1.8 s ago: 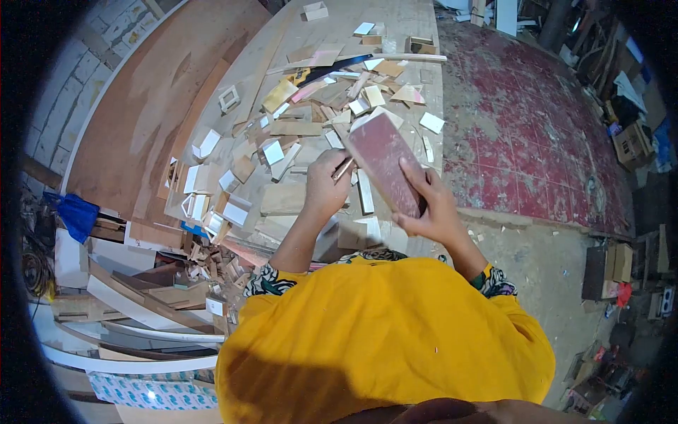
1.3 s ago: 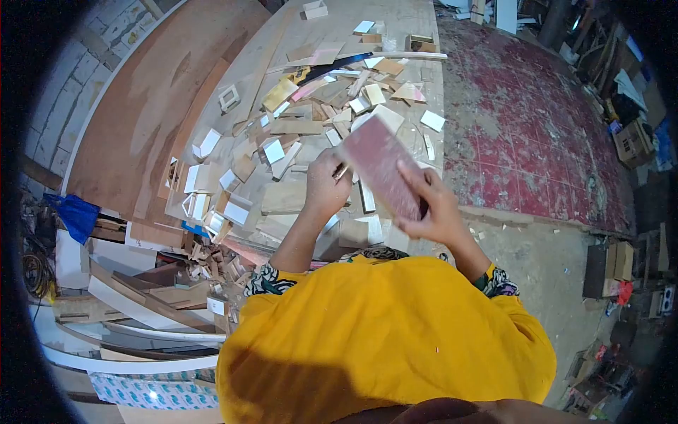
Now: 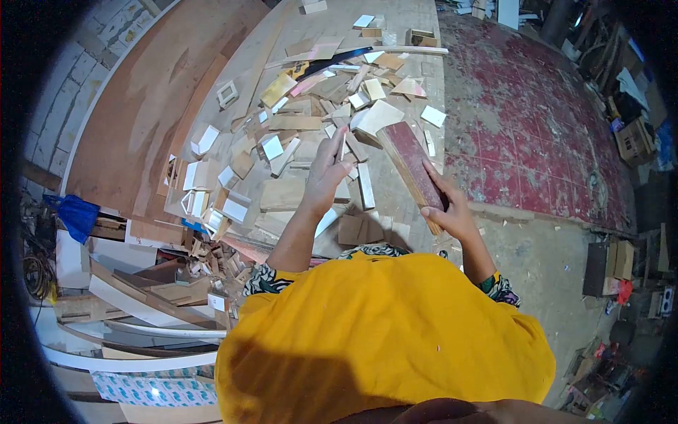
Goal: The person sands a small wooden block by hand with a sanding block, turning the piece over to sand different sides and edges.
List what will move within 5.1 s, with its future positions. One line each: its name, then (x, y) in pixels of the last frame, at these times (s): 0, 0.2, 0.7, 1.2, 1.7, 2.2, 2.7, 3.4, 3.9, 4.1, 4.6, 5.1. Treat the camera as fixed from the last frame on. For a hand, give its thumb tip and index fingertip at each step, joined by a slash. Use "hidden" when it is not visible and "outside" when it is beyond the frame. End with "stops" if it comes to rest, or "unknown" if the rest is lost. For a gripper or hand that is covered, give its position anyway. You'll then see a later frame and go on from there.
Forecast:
red sandpaper sanding block: (411, 172) (408, 173) (400, 170) (396, 143) (384, 155) (394, 140) (405, 133) (396, 136) (412, 156) (402, 175) (401, 166) (396, 161)
small wooden block: (341, 147) (345, 148) (354, 157) (373, 165) (372, 166) (371, 168) (378, 163) (375, 166) (363, 155) (348, 146) (376, 167) (368, 172)
left hand: (347, 165)/(345, 128) (343, 164)/(344, 134) (357, 162)/(358, 144) (380, 181)/(383, 156) (376, 182)/(383, 167) (379, 181)/(388, 155) (382, 175)/(392, 158) (381, 177)/(391, 158) (355, 152)/(355, 131) (339, 142)/(342, 130) (379, 168)/(386, 151) (382, 176)/(390, 164)
right hand: (421, 212)/(426, 163) (417, 215)/(422, 164) (408, 218)/(415, 164) (399, 196)/(415, 143) (396, 210)/(403, 151) (404, 195)/(418, 138) (409, 187)/(423, 131) (404, 190)/(421, 135) (416, 197)/(426, 147) (407, 221)/(416, 168) (404, 213)/(415, 160) (400, 213)/(413, 159)

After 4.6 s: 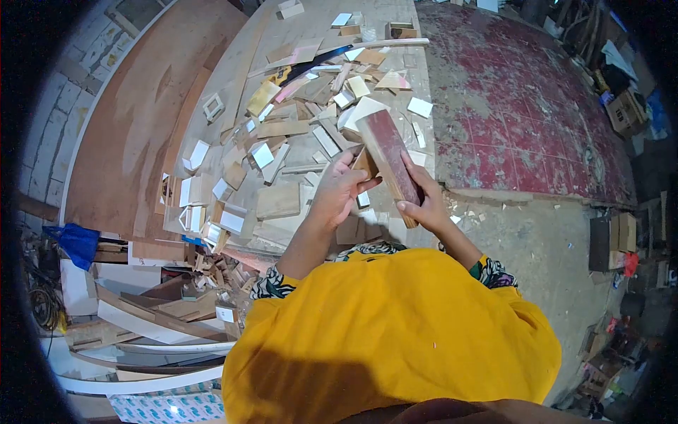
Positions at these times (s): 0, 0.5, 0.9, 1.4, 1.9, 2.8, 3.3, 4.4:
red sandpaper sanding block: (390, 161) (384, 157) (364, 172) (377, 137) (398, 153) (365, 170) (354, 179) (388, 156)
small wooden block: (364, 165) (357, 170) (356, 169) (356, 168) (339, 162) (323, 173) hidden (328, 160)
left hand: (366, 166)/(372, 148) (371, 174)/(378, 161) (372, 176)/(371, 160) (372, 175)/(371, 159) (344, 165)/(347, 148) (339, 169)/(292, 119) (333, 162)/(293, 112) (317, 157)/(339, 128)
right hand: (398, 208)/(403, 154) (393, 209)/(400, 153) (386, 223)/(387, 162) (386, 201)/(392, 140) (410, 198)/(413, 144) (387, 227)/(376, 172) (383, 230)/(375, 170) (401, 198)/(403, 146)

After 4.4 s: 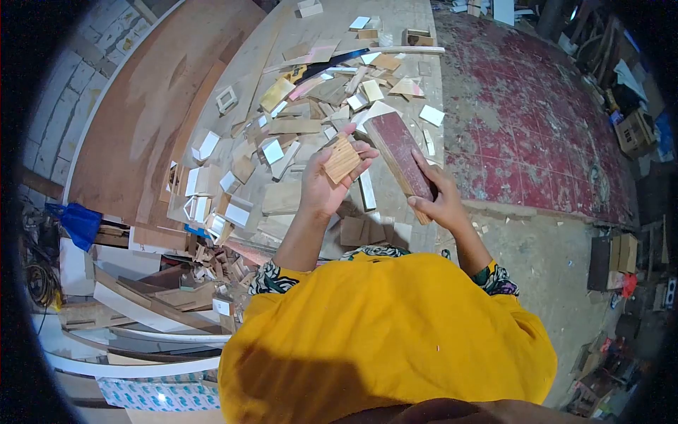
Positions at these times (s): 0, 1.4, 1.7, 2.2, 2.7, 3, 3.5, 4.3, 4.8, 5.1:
red sandpaper sanding block: (399, 161) (373, 166) (410, 137) (403, 161) (423, 145) (427, 151) (387, 153) (395, 145) (388, 162) (382, 154)
small wooden block: (340, 160) hidden (356, 158) (360, 162) (356, 162) (352, 162) (363, 176) (375, 183) (361, 179) (359, 177)
left hand: (331, 156)/(353, 129) (388, 193)/(390, 169) (367, 171)/(378, 140) (345, 155)/(365, 143) (371, 176)/(382, 157) (375, 173)/(376, 153) (380, 180)/(378, 170) (383, 192)/(388, 188) (378, 174)/(372, 155) (374, 176)/(373, 151)
right hand: (409, 203)/(415, 152) (401, 211)/(394, 158) (416, 179)/(426, 132) (412, 209)/(419, 159) (425, 187)/(437, 138) (431, 190)/(442, 143) (402, 213)/(406, 153) (411, 201)/(417, 142) (410, 220)/(408, 161) (401, 212)/(399, 149)

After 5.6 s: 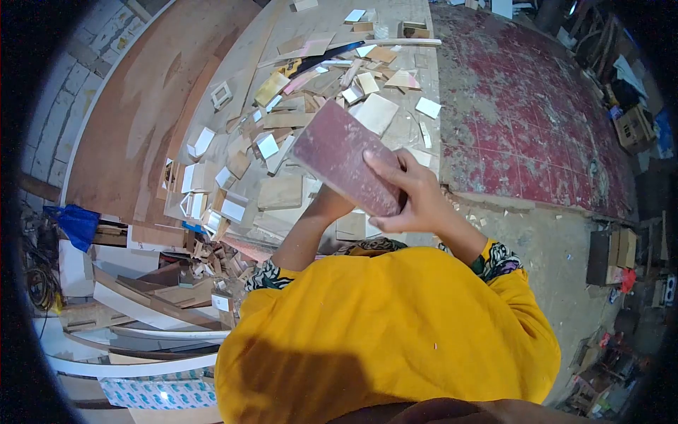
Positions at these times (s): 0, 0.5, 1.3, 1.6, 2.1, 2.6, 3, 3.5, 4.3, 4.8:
red sandpaper sanding block: (347, 158) (403, 146) (387, 172) (383, 176) (380, 175) (361, 175) (350, 168) (371, 149) (370, 156) (368, 168)
small wooden block: (344, 160) (335, 149) (347, 169) (340, 169) (351, 180) (348, 177) (344, 174) (340, 171) (331, 170) (323, 172)
left hand: (376, 180)/(373, 157) (313, 131)/(354, 139) (327, 152)/(353, 153) (320, 153)/(351, 152) (340, 176)/(355, 159) (360, 174)/(363, 167) (360, 174)/(361, 162) (354, 170)/(354, 158) (343, 167)/(337, 156) (339, 170)/(334, 155)
right hand: (377, 219)/(367, 155) (410, 181)/(415, 136) (400, 213)/(402, 165) (398, 220)/(397, 173) (398, 223)/(397, 173) (380, 229)/(378, 171) (377, 223)/(371, 164) (390, 207)/(387, 145) (391, 216)/(382, 158) (396, 222)/(381, 167)

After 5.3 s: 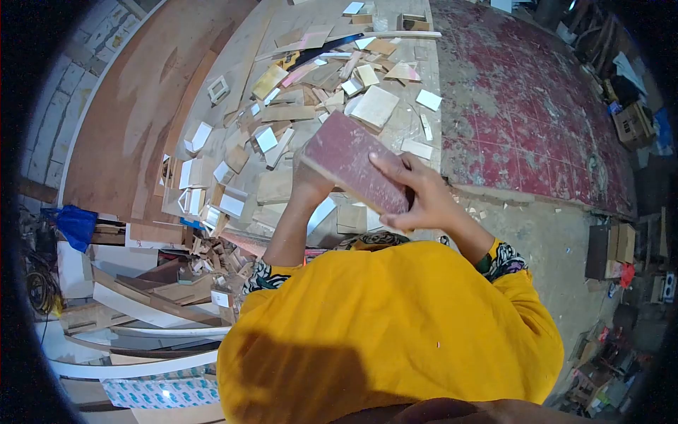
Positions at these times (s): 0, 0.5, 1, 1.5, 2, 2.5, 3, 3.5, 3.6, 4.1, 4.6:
red sandpaper sanding block: (355, 164) (344, 160) (391, 136) (396, 145) (400, 146) (364, 156) (386, 123) (397, 146) (395, 150) (388, 142) (390, 133)
small wooden block: (326, 160) (328, 156) (330, 151) (331, 135) (338, 140) (346, 150) (355, 160) (345, 138) (345, 138) (350, 145) (362, 152)
left hand: (347, 160)/(340, 148) (350, 155)/(346, 141) (292, 132)/(349, 130) (299, 125)/(338, 112) (310, 125)/(343, 120) (339, 140)/(350, 140) (345, 144)/(357, 142) (311, 127)/(348, 122) (314, 127)/(346, 121) (328, 132)/(358, 130) (353, 156)/(371, 141)
right hand: (390, 218)/(377, 159) (378, 220)/(364, 157) (400, 178)/(405, 128) (408, 185)/(410, 137) (408, 185)/(414, 137) (381, 210)/(380, 153) (392, 171)/(402, 119) (404, 185)/(411, 136) (403, 188)/(409, 140) (398, 186)/(404, 134) (400, 181)/(406, 128)

